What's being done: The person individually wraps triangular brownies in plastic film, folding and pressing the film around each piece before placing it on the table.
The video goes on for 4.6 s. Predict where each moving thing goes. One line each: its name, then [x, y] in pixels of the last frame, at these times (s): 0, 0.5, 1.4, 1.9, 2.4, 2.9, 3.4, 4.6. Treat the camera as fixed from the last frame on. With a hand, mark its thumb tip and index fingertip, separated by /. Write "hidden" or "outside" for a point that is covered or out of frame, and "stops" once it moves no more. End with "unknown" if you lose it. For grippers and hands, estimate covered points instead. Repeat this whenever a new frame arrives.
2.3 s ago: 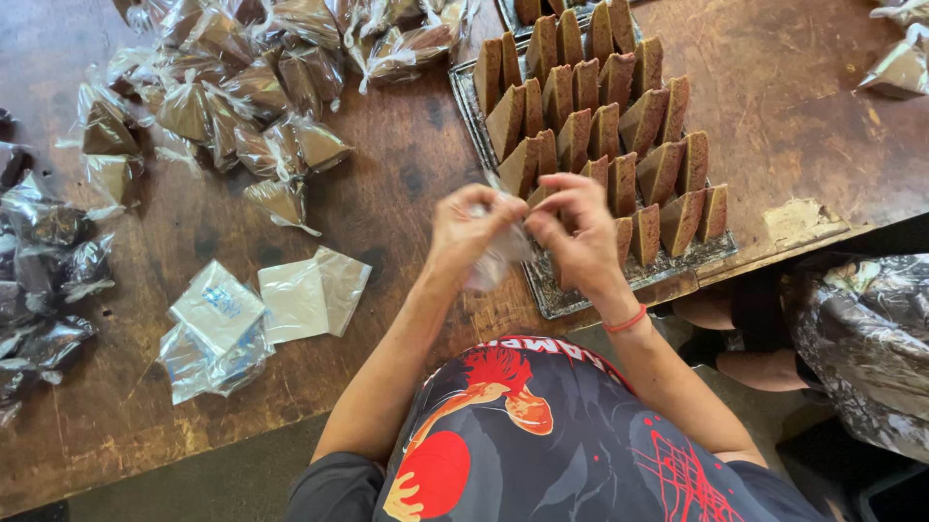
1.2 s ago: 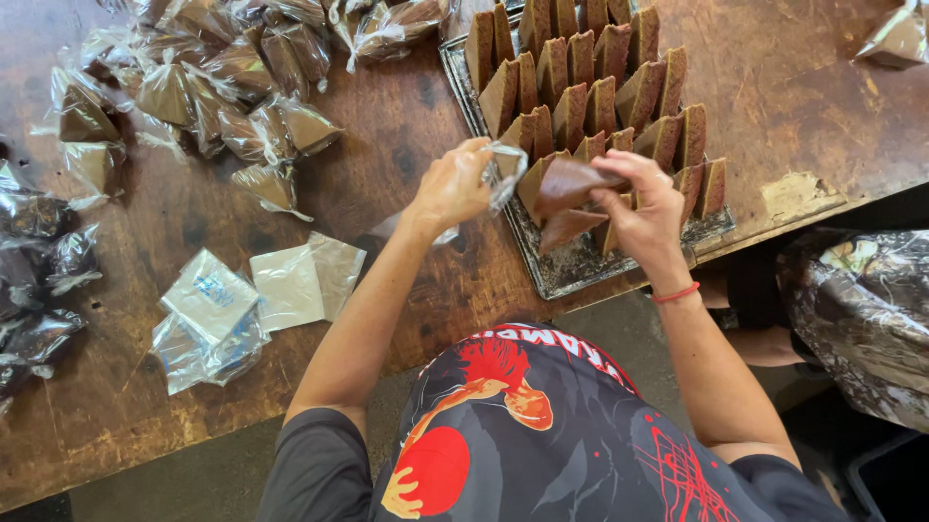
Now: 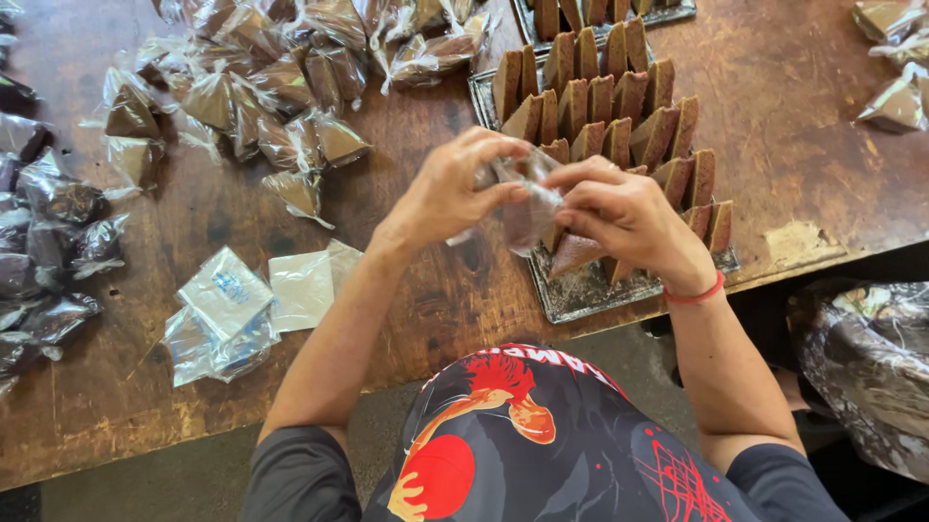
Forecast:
triangular brownie: [528, 220] [530, 227] [440, 328] [444, 319] [448, 309] [444, 129] stops
clear plastic bag: [525, 200] [519, 219] [439, 321] [474, 268] [450, 298] [446, 129] stops
clear plastic bag: hidden hidden hidden hidden hidden [410, 202] [489, 196] [537, 268]
left hand: [516, 195]/[523, 157] [460, 175]/[455, 160] [468, 258]/[474, 264] [463, 260]/[458, 258] [448, 244]/[446, 245] [417, 155]/[406, 138] [489, 154]/[474, 160] [522, 202]/[527, 213]
right hand: [562, 222]/[570, 214] [533, 173]/[526, 170] [472, 259]/[465, 250] [479, 254]/[472, 254] [478, 262]/[476, 256] [427, 213]/[426, 205] [504, 168]/[503, 177] [546, 210]/[547, 209]

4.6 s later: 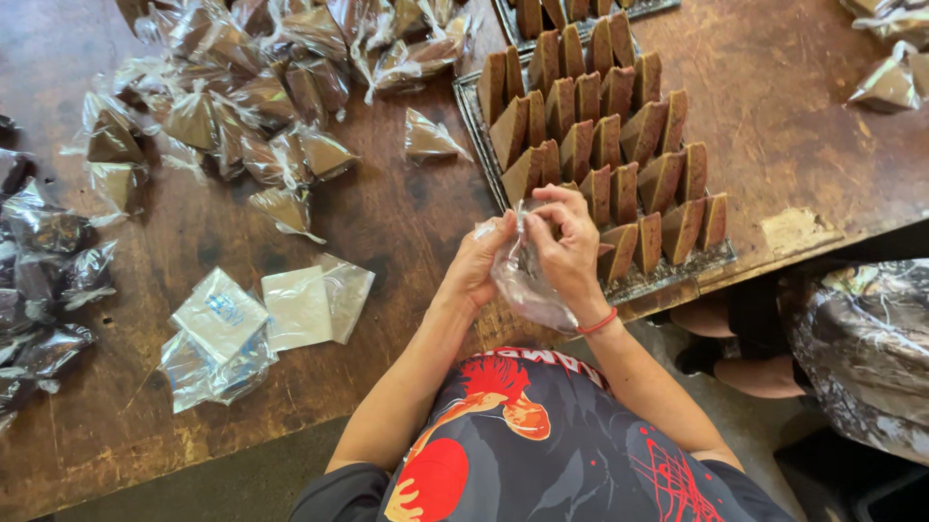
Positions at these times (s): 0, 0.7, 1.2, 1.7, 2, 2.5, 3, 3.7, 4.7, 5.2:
triangular brownie: hidden [559, 242] [534, 180] [517, 171] [521, 228] [482, 208] [501, 266] [478, 252] [411, 181] [411, 181]
clear plastic bag: [525, 278] [493, 213] [507, 210] [499, 191] [519, 213] [482, 206] [498, 257] [478, 246] [410, 181] [410, 181]
clear plastic bag: hidden hidden hidden hidden hidden hidden hidden hidden [521, 221] [528, 265]
left hand: [507, 213]/[513, 223] [480, 202]/[494, 189] [506, 211]/[518, 167] [502, 200]/[516, 150] [490, 187]/[489, 166] [465, 186]/[454, 187] [489, 235]/[485, 230] [463, 220]/[464, 217] [498, 178]/[500, 175] [513, 208]/[515, 213]
right hand: [531, 220]/[533, 219] [580, 255]/[574, 224] [555, 209]/[548, 176] [522, 234]/[514, 219] [542, 187]/[543, 182] [514, 216]/[515, 204] [494, 214]/[487, 214] [504, 239]/[503, 232] [568, 172]/[561, 194] [535, 217]/[541, 216]

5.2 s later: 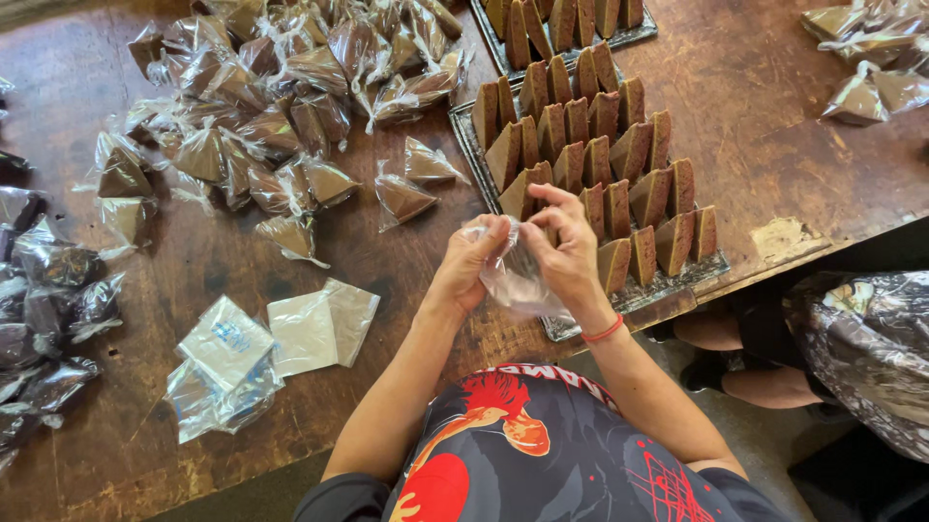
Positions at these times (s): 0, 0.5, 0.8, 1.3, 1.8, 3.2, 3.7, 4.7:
triangular brownie: [614, 265] [614, 265] [614, 265] [630, 245] [595, 188] [551, 149] [479, 282] [486, 267]
clear plastic bag: [518, 276] [530, 271] [537, 284] [546, 254] [544, 238] [549, 164] [480, 273] [483, 264]
left hand: [501, 221]/[504, 225] [525, 238]/[518, 219] [539, 264]/[528, 243] [514, 258]/[536, 233] [523, 223]/[537, 201] [511, 218]/[514, 209] [493, 203]/[495, 206] [479, 226]/[475, 223]
right hand: [522, 229]/[529, 227] [542, 240]/[558, 240] [545, 251]/[538, 260] [578, 256]/[581, 249] [623, 207]/[636, 184] [582, 227]/[571, 216] [510, 247]/[495, 236] [506, 240]/[510, 235]

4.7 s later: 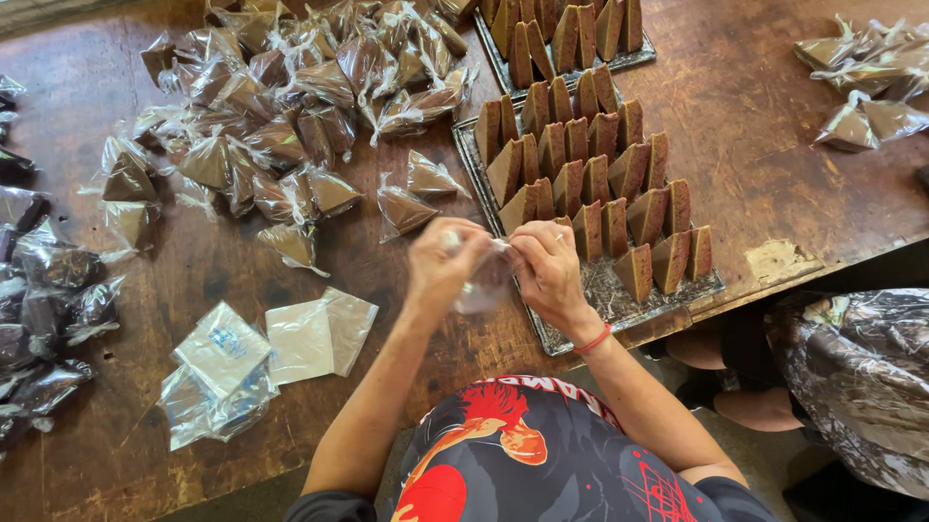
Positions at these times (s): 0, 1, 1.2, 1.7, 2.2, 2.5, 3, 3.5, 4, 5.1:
triangular brownie: [489, 276] [349, 234] stops
triangular brownie: [634, 273] [634, 273] [634, 273] [634, 273] [643, 263] [629, 203] [550, 224] [533, 271] [509, 186] [505, 277]
clear plastic bag: [486, 273] [348, 235] stops
clear plastic bag: hidden [520, 250] [523, 279] [538, 274] [549, 249] [542, 238] [538, 231] [534, 254] [507, 192] [500, 278]
left hand: [483, 235]/[480, 233] [506, 220]/[505, 223] [524, 232]/[527, 230] [522, 236]/[524, 240] [521, 241]/[545, 228] [523, 224]/[537, 210] [529, 235]/[557, 193] [514, 206]/[512, 204] [502, 215]/[500, 232] [509, 242]/[506, 239]
right hand: [509, 250]/[513, 245] [551, 216]/[553, 224] [528, 237]/[548, 224] [572, 243]/[574, 245] [653, 259]/[644, 237] [639, 227]/[651, 208] [552, 246]/[538, 223] [564, 225]/[565, 222] [521, 250]/[517, 240] [525, 254]/[524, 248]

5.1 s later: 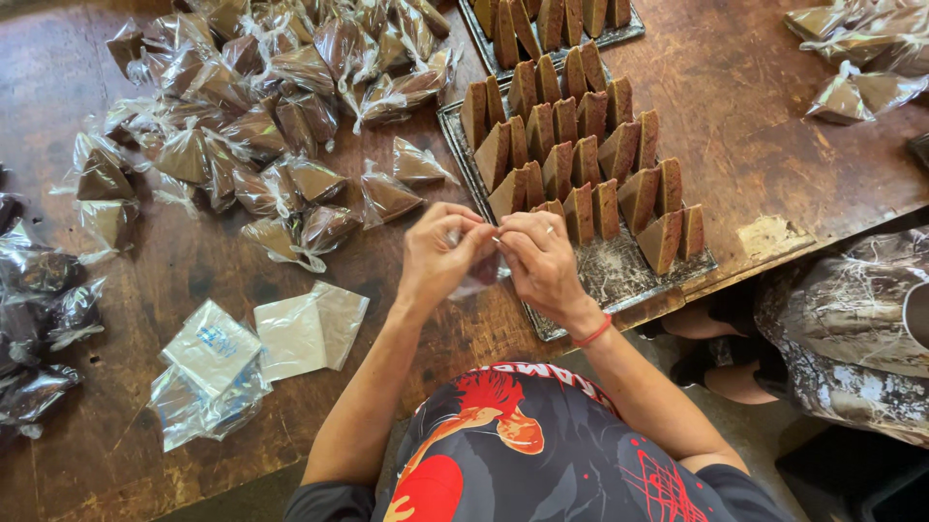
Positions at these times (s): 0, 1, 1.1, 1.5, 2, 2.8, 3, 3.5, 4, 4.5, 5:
triangular brownie: [483, 267] hidden hidden hidden [443, 218] stops
triangular brownie: [660, 241] [660, 241] [660, 241] [660, 241] [660, 241] [660, 241] [660, 241] [629, 203] [557, 223] [540, 230] [526, 181]
clear plastic bag: [480, 267] hidden hidden hidden [444, 217] stops
clear plastic bag: hidden [486, 224] [493, 230] [493, 249] [522, 280] [530, 263] [544, 255] [537, 235] [536, 229] [538, 216] [524, 182]
left hand: [487, 230]/[485, 227] [471, 185]/[469, 178] [468, 185]/[472, 178] [499, 210]/[497, 211] [515, 225]/[523, 227] [540, 244]/[533, 236] [507, 244]/[531, 233] [522, 226]/[536, 208] [547, 230]/[572, 183] [520, 185]/[519, 174] [497, 184]/[490, 187]
right hand: [504, 241]/[502, 236] [515, 199]/[506, 209] [534, 192]/[528, 209] [519, 207]/[535, 201] [543, 229]/[545, 228] [558, 239]/[567, 240] [585, 243]/[591, 238] [637, 222]/[648, 197] [555, 246]/[548, 222] [581, 200]/[580, 207] [539, 225]/[534, 214]

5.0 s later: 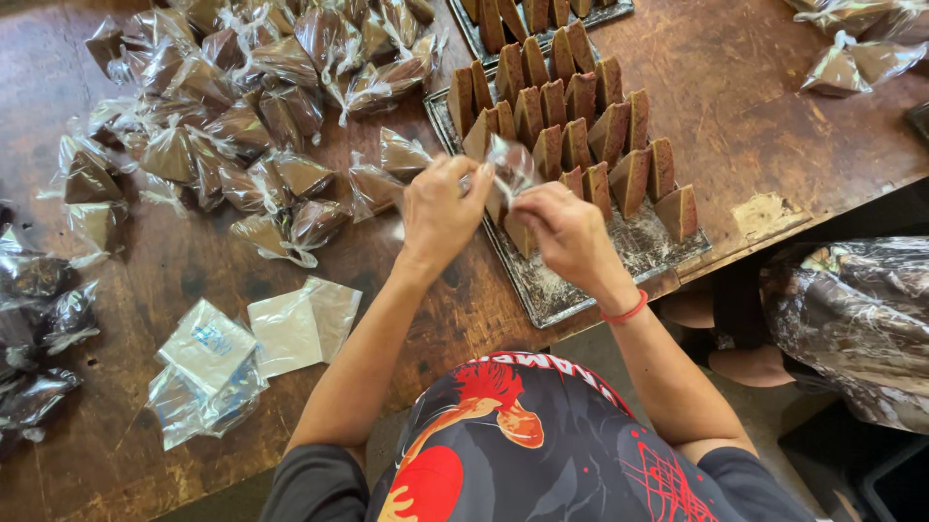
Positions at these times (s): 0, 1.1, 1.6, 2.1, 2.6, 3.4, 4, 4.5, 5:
triangular brownie: [511, 164] [450, 256] [347, 260] stops
triangular brownie: [678, 213] [678, 213] [678, 213] [678, 213] [678, 213] [678, 213] [678, 213] [669, 208] [554, 167]
clear plastic bag: [511, 167] [447, 252] [345, 260] stops
clear plastic bag: hidden hidden [449, 243] [475, 225] [493, 253] [523, 252] [526, 239] [527, 204] [511, 234]
left hand: [485, 170]/[477, 173] [427, 221]/[427, 220] [448, 182]/[435, 180] [454, 182]/[455, 180] [496, 201]/[497, 199] [514, 204]/[511, 213] [505, 197]/[505, 212] [481, 202]/[506, 181] [531, 192]/[553, 159]
right hand: [528, 209]/[522, 199] [475, 237]/[477, 233] [467, 204]/[458, 212] [514, 185]/[510, 202] [504, 201]/[529, 163] [527, 192]/[529, 182] [531, 202]/[532, 205] [666, 197]/[687, 179] [552, 180]/[586, 156]

